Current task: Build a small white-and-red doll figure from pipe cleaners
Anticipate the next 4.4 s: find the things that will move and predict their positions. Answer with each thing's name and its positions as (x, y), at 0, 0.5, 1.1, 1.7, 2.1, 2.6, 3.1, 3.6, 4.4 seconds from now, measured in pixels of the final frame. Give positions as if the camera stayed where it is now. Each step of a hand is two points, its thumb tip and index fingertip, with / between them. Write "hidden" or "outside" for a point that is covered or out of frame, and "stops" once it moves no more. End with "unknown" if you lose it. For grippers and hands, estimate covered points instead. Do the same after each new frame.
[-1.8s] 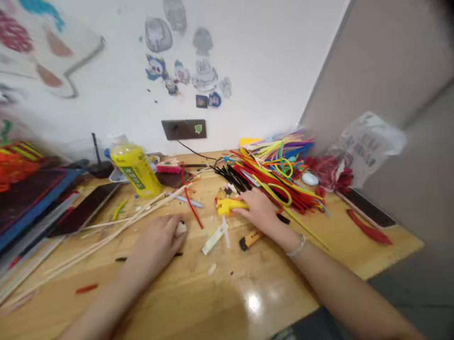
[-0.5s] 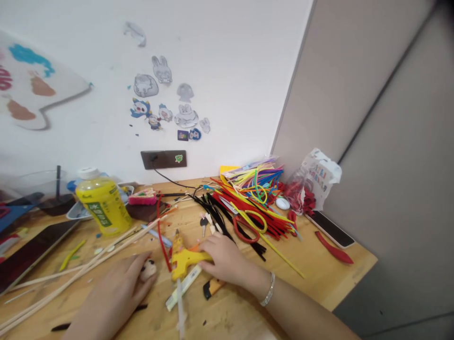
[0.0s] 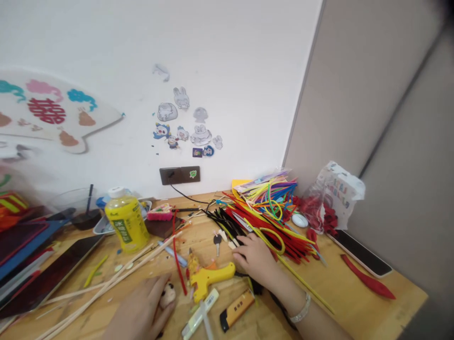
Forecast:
yellow hot glue gun: (207, 277) (207, 277) (207, 277) (207, 277) (207, 277) (227, 234) (249, 222) (244, 226) (238, 231)
left hand: (170, 295)/(172, 282) (172, 303)/(175, 280) (112, 287)/(119, 292) (115, 281)/(115, 285) (112, 276)/(112, 283) (137, 274)/(137, 270) outside/(200, 323) outside (194, 332)/(197, 332)
right hand: (236, 254)/(233, 254) (241, 253)/(235, 248) (241, 253)/(236, 250) (241, 252)/(236, 249) (228, 267)/(223, 256) (237, 245)/(231, 237) (252, 233)/(251, 231) (249, 235)/(249, 235) (243, 239)/(243, 238)

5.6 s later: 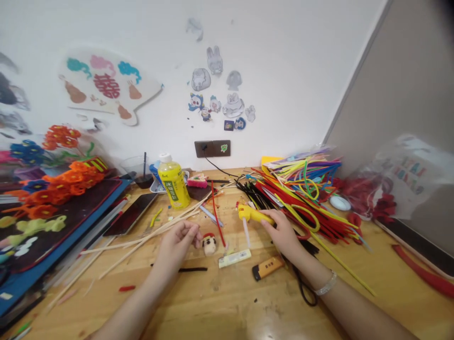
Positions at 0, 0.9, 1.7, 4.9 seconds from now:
yellow hot glue gun: (250, 214) (242, 227) (242, 229) (236, 232)
left hand: (202, 225)/(199, 236) (189, 238)/(194, 245) (164, 224)/(160, 232) unknown
right hand: (263, 220)/(257, 214) (256, 231)/(250, 225) (257, 234)/(249, 228) (263, 227)/(252, 225)

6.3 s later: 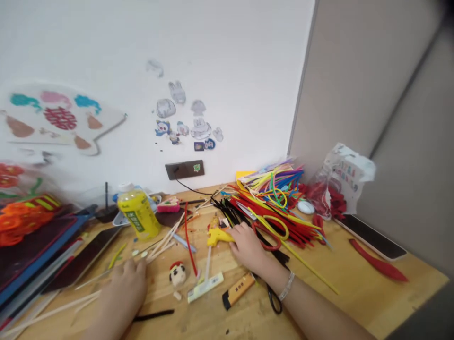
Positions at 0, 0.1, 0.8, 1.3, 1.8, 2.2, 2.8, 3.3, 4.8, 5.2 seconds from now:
left hand: (136, 270)/(143, 268) (136, 271)/(143, 268) (129, 275)/(142, 266) (123, 278)/(137, 272) (130, 280)/(140, 277) (138, 273)/(151, 254) (142, 267)/(145, 256) (144, 266)/(145, 256) unknown
right hand: (233, 241)/(225, 233) (233, 241)/(225, 233) (235, 244)/(224, 236) (236, 244)/(224, 235) (236, 245)/(224, 236) (236, 245)/(225, 236) (234, 245)/(224, 235) (234, 245)/(224, 235) (252, 188)/(248, 184) (252, 187)/(247, 185)

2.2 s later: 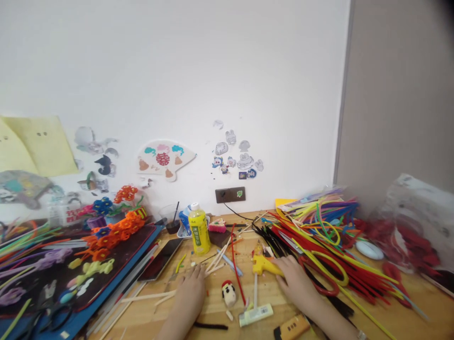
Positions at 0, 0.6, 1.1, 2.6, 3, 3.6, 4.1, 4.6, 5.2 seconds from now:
short cream pipe cleaner: hidden hidden hidden hidden (292, 210) (240, 290) (244, 297) (246, 305) (244, 300)
right hand: (283, 275)/(270, 262) (281, 274)/(269, 261) (280, 275)/(269, 261) (295, 216)/(291, 211) (297, 214)/(291, 212) (249, 298)/(242, 297) (247, 312)/(246, 312) (248, 313)/(248, 319) (245, 310)/(247, 318)

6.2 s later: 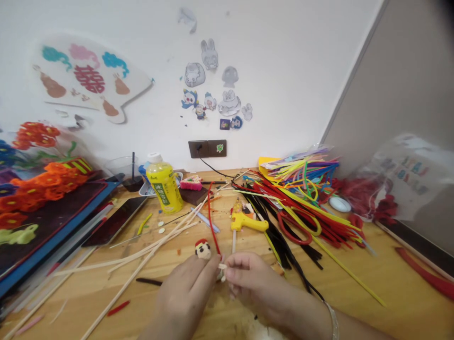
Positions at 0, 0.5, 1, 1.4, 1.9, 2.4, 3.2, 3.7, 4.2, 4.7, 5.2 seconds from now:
left hand: (212, 273)/(220, 260) (219, 275)/(223, 281) (223, 275)/(226, 279) (220, 273)/(224, 277) (216, 277)/(221, 278) (217, 279)/(226, 275) (218, 270)/(221, 270) (219, 279)/(224, 278) (220, 275)/(225, 280) (220, 265)/(223, 273) (221, 264)/(218, 275)
right hand: (223, 276)/(225, 281) (224, 268)/(224, 274) (223, 269)/(227, 274) (220, 273)/(224, 277) (220, 274)/(226, 282) (223, 271)/(228, 279) (226, 268)/(228, 274) (229, 268)/(236, 279) (229, 272)/(234, 280) (213, 280)/(212, 274) (217, 273)/(226, 274)

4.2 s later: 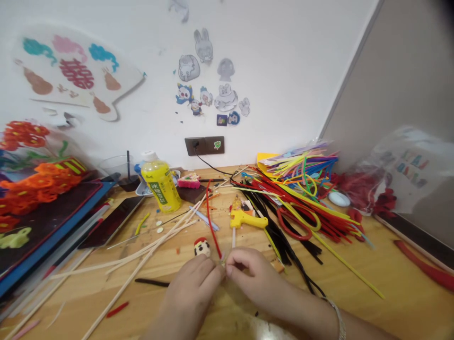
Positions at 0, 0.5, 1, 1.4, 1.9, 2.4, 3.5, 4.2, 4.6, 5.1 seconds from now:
left hand: (219, 274)/(224, 279) (219, 264)/(222, 272) (220, 263)/(217, 274) (213, 264)/(212, 278) (215, 268)/(214, 282) (225, 265)/(215, 283) (225, 266)/(218, 289) (225, 273)/(215, 295) (222, 269)/(211, 292) (221, 269)/(220, 287)
right hand: (229, 270)/(233, 279) (212, 280)/(211, 273) (216, 272)/(225, 273) (226, 276)/(231, 286) (224, 260)/(228, 271) (225, 259)/(232, 269) (225, 265)/(229, 271) (224, 273)/(223, 284) (229, 271)/(222, 273) (225, 267)/(226, 278)

